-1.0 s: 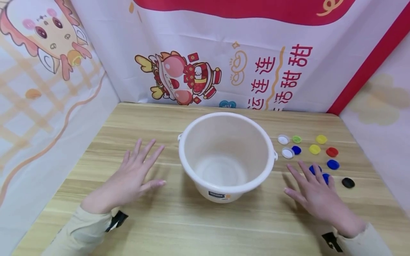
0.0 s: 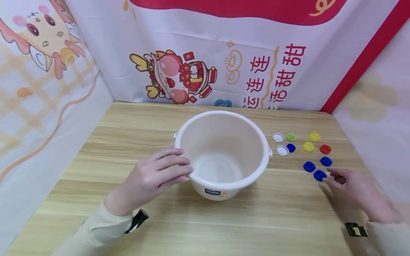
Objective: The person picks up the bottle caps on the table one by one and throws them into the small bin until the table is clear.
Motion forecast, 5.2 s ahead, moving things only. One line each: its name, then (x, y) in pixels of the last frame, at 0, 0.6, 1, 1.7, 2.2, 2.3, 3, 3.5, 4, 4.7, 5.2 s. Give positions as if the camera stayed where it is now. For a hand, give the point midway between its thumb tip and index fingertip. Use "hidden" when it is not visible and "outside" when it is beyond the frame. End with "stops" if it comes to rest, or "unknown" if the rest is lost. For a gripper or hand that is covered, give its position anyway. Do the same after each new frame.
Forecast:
blue bottle cap: (320, 176) (319, 176) (322, 174) (312, 155) (281, 134) (275, 133) (248, 130) (244, 132) (240, 133) (222, 178) hidden
right hand: (321, 175) (317, 176) (319, 175) (308, 154) (279, 136) (272, 135) (245, 132) (240, 133) (236, 135) (234, 139) (249, 134)

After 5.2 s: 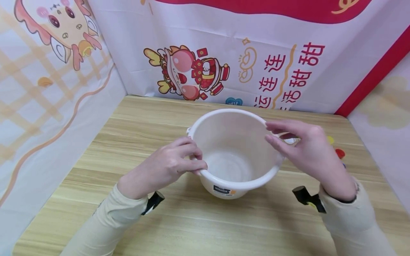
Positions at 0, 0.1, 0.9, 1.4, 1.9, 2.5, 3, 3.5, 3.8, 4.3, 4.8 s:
black bottle cap: (354, 185) (354, 185) (354, 185) (354, 185) (354, 185) (355, 183) (356, 181) (354, 169) (350, 162) (341, 154) (328, 147)
right hand: (263, 134) (267, 133) (334, 159) (350, 175) (353, 183) (352, 184) (350, 182) (347, 169) (344, 162) (335, 153) (322, 148)

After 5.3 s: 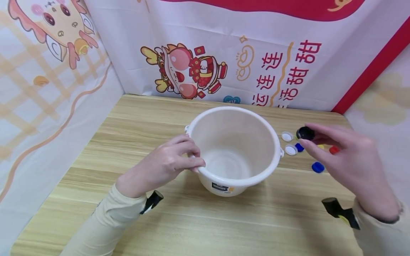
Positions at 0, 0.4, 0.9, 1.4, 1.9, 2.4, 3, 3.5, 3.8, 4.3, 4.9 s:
black bottle cap: (306, 134) (288, 131) (273, 129) (266, 129) (260, 129) (256, 129) (243, 172) stops
right hand: (301, 137) (284, 134) (269, 132) (262, 132) (256, 132) (253, 132) (250, 136) (268, 127) (288, 124) (308, 134) (299, 151)

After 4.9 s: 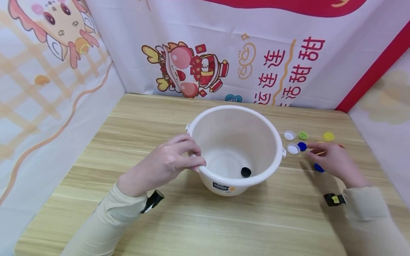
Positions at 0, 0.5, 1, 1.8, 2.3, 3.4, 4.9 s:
blue bottle cap: (319, 168) hidden hidden (316, 164) (314, 146) (296, 134) (282, 135)
right hand: (302, 151) (298, 154) (300, 157) (308, 164) (305, 146) (287, 134) (272, 136)

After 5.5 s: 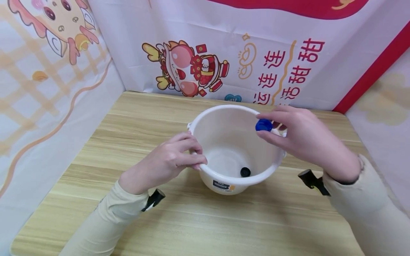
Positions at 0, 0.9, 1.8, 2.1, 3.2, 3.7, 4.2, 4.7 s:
blue bottle cap: (263, 127) (221, 171) stops
right hand: (254, 128) (240, 131) (261, 135) (269, 135) (303, 138) (303, 142) (301, 146) (298, 148)

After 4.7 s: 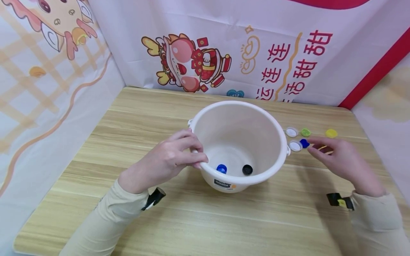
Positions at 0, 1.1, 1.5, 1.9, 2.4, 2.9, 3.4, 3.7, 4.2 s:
right hand: (302, 145) (302, 147) (301, 148) (299, 148) (295, 148) (292, 147) (284, 147) (283, 146) (286, 143)

